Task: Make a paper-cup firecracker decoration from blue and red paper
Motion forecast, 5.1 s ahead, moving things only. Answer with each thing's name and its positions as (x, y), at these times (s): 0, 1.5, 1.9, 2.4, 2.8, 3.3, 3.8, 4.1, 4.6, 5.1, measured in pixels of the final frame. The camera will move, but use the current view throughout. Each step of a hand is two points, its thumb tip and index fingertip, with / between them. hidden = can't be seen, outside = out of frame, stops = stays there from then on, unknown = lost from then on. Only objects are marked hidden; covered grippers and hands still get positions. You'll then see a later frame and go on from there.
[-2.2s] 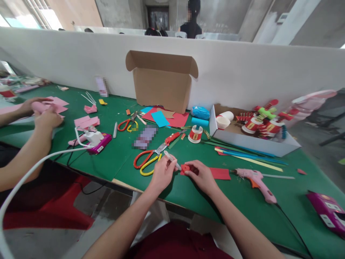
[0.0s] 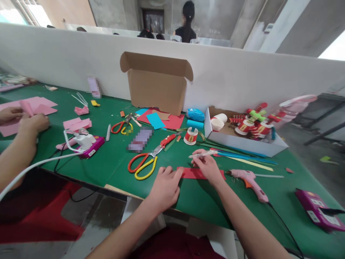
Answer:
white pen: (202, 154) (182, 151) (185, 151) (192, 155) (196, 160) (197, 162) (198, 165) (199, 167) (198, 169) (198, 169)
right hand: (192, 156)/(192, 156) (178, 155)/(181, 160) (181, 155)/(183, 160) (187, 158)/(186, 162) (190, 161)/(188, 164) (191, 164)/(188, 168) (191, 166)/(188, 170) (192, 167)/(188, 172) (191, 169)/(188, 174) (192, 170)/(187, 174)

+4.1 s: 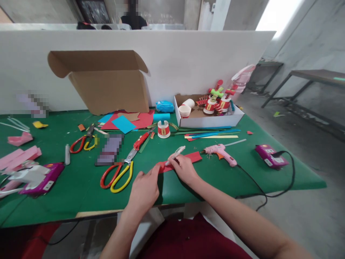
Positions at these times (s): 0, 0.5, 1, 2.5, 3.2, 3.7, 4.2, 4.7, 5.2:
white pen: (175, 155) (175, 157) (176, 158) (174, 182) (169, 185) (167, 186) (169, 186) (172, 184) (173, 183)
right hand: (169, 158)/(167, 163) (169, 160)/(167, 165) (169, 161)/(166, 166) (166, 179)/(165, 178) (162, 180)/(162, 178) (161, 179)/(161, 177) (163, 179)/(165, 180) (167, 178)/(168, 179) (168, 176)/(170, 178)

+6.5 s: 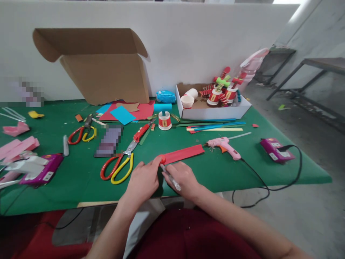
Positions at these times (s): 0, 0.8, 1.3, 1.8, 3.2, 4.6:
white pen: (171, 178) (171, 177) (176, 140) (173, 140) (171, 126) (171, 126)
small round red cap: (163, 159) (163, 159) (163, 160) (165, 138) stops
long red paper strip: (183, 154) (183, 154) (183, 154) (183, 154) (173, 139) (185, 138)
large red and yellow scissors: (121, 163) (121, 163) (121, 163) (121, 163) (121, 163) (107, 172)
left hand: (152, 172)/(161, 160) (153, 172)/(161, 160) (155, 170)/(163, 163) (158, 148)/(161, 146) (157, 134)/(157, 131) (110, 183)/(113, 162)
right hand: (164, 172)/(165, 172) (164, 172)/(164, 171) (175, 140)/(169, 139) (176, 136)/(172, 138) (171, 141)/(174, 141) (173, 125)/(176, 129)

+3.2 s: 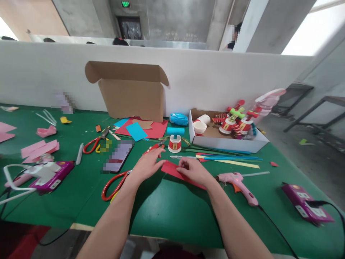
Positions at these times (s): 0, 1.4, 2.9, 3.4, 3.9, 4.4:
long red paper strip: (182, 175) (192, 178) (196, 171) (202, 169) (199, 171) (201, 172)
large red and yellow scissors: (120, 183) (109, 198) (173, 171) (164, 174) stops
left hand: (165, 159)/(165, 154) (109, 212)/(116, 184) (169, 173)/(176, 164) (161, 172)/(168, 171) (162, 174)/(170, 171) (166, 173)/(171, 171)
right hand: (177, 168)/(180, 170) (182, 154)/(184, 157) (191, 149)/(193, 153) (191, 153)/(193, 153) (189, 157)/(192, 151) (189, 156)/(193, 150)

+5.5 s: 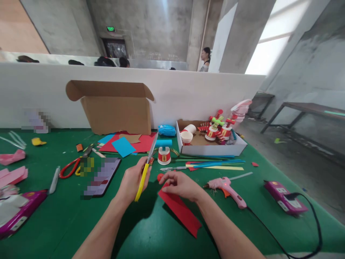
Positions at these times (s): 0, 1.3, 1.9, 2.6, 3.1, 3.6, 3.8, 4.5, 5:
long red paper strip: (180, 212) (169, 168) stops
large red and yellow scissors: (146, 170) (150, 169) (151, 170) (148, 172) (145, 171) (146, 171) (146, 170) (149, 170) (162, 174)
small red paper piece: (167, 184) (167, 184) (170, 178) (163, 182) (160, 178) (160, 178) (160, 178) (165, 165) (186, 156)
pink hot glue gun: (226, 189) (226, 189) (226, 189) (226, 189) (226, 189) (222, 177) (221, 177) (223, 179) (223, 179)
left hand: (150, 167)/(151, 161) (148, 171)/(152, 162) (149, 173)/(153, 164) (161, 177)/(159, 164) (159, 174)/(158, 163) (159, 173)/(157, 162) (160, 172)/(158, 162) (159, 168)/(157, 160) (160, 176)/(163, 167)
right hand: (162, 190)/(162, 184) (177, 170)/(176, 162) (172, 179)/(175, 179) (158, 178)/(163, 178) (234, 196)/(234, 195) (230, 185)/(232, 192) (219, 177)/(222, 176) (167, 164)/(170, 165) (183, 155)/(187, 155)

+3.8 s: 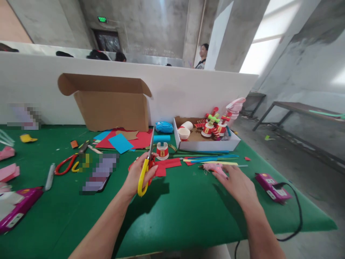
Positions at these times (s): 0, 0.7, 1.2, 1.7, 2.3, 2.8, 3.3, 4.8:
large red and yellow scissors: (147, 164) (149, 165) (161, 168) (163, 175) stops
small red paper piece: (160, 171) (165, 159) (185, 151) (183, 152) (181, 155) stops
left hand: (160, 166)/(158, 157) (159, 162)/(157, 155) (159, 169)/(162, 162) (160, 175)/(163, 168) stops
right hand: (215, 170)/(218, 169) (167, 158)/(169, 159) (182, 149)/(185, 149) (178, 150)/(181, 148) (177, 151)/(176, 151) stops

